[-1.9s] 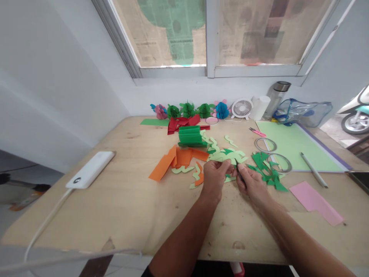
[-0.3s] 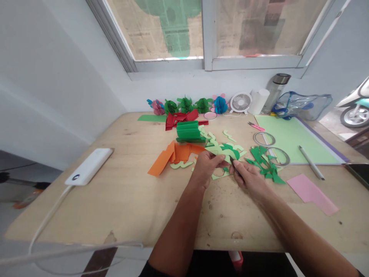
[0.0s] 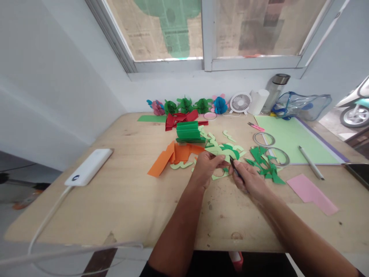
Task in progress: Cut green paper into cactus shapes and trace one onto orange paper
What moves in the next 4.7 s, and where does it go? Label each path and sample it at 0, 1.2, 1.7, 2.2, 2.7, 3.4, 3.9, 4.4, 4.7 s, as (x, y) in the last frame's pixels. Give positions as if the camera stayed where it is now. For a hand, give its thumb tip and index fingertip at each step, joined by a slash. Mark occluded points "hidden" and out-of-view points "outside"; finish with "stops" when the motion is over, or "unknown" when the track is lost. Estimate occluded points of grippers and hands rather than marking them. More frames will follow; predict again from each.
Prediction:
small black snips: (236, 169) (235, 168) (233, 169) (234, 168) (250, 158) (253, 156) (241, 166) (236, 167) (236, 167)
light green paper cactus piece: (223, 152) (221, 152) (220, 152) (220, 150) (233, 155) (237, 159) (230, 153) stops
left hand: (228, 156)/(228, 156) (228, 157)/(228, 157) (227, 157)/(227, 157) (225, 153)/(224, 154) (236, 157)/(233, 160) (234, 163)/(231, 165) (228, 155)/(224, 157) (229, 154)/(226, 159) (230, 154)/(227, 160)
right hand: (233, 160)/(230, 174) (232, 161)/(231, 175) (231, 161)/(231, 176) (232, 161)/(229, 175) (237, 159)/(240, 166) (241, 159)/(251, 165) (240, 156)/(234, 169) (234, 159)/(229, 172) (234, 159)/(230, 172)

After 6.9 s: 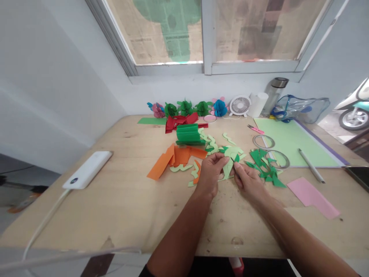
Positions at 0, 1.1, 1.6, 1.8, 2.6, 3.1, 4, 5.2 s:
left hand: (233, 157)/(226, 161) (231, 157)/(225, 159) (230, 158)/(226, 159) (233, 159)/(227, 161) (234, 159)/(227, 161) (234, 159)/(227, 161) (232, 158)/(228, 161) (225, 154)/(222, 156)
right hand: (235, 162)/(232, 177) (233, 162)/(239, 181) (235, 161)/(239, 182) (235, 162)/(232, 178) (235, 161)/(241, 179) stops

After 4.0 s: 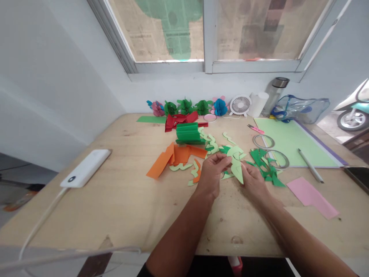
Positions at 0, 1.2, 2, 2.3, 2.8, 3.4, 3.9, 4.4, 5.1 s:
small black snips: (241, 169) (241, 168) (252, 158) (251, 158) (238, 167) stops
light green paper cactus piece: (235, 160) (229, 156) (240, 156) (239, 157) (230, 150) (234, 154) stops
left hand: (233, 157)/(228, 160) (226, 154)/(222, 155) (241, 165)/(235, 168) (237, 160)/(231, 164) (226, 153)/(221, 155) (228, 156)/(226, 158) stops
right hand: (235, 162)/(240, 178) (239, 158)/(241, 176) (241, 159)/(243, 164) (240, 159)/(243, 164) (237, 160)/(232, 173) stops

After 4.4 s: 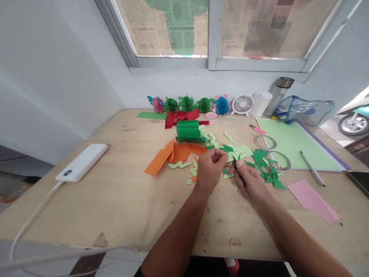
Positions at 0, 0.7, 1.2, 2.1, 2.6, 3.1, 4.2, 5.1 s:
light green paper cactus piece: (235, 154) (235, 154) (235, 155) (230, 147) (233, 149) stops

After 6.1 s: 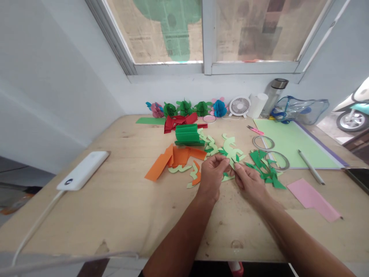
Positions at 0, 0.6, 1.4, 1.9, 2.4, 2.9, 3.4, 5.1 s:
small black snips: (236, 169) (237, 169) (237, 168) (238, 168) (244, 164) (245, 164) hidden hidden
light green paper cactus piece: (230, 151) (230, 150) (230, 149) (229, 149) (231, 150) (218, 151) (211, 148) hidden
pile of green paper scraps: (228, 165) (228, 165) (228, 165) (228, 165) (228, 165) (228, 165) (228, 165) (246, 163)
left hand: (232, 158)/(227, 162) (234, 159)/(229, 163) (234, 160)/(230, 164) (233, 160)/(228, 162) (233, 160)/(227, 161) (224, 155)/(219, 155) (206, 154)/(204, 149) (231, 159)/(236, 158)
right hand: (234, 162)/(233, 178) (235, 162)/(235, 178) (236, 162)/(235, 177) (237, 162)/(237, 178) (233, 166)/(237, 174) (236, 165)/(240, 174) unknown

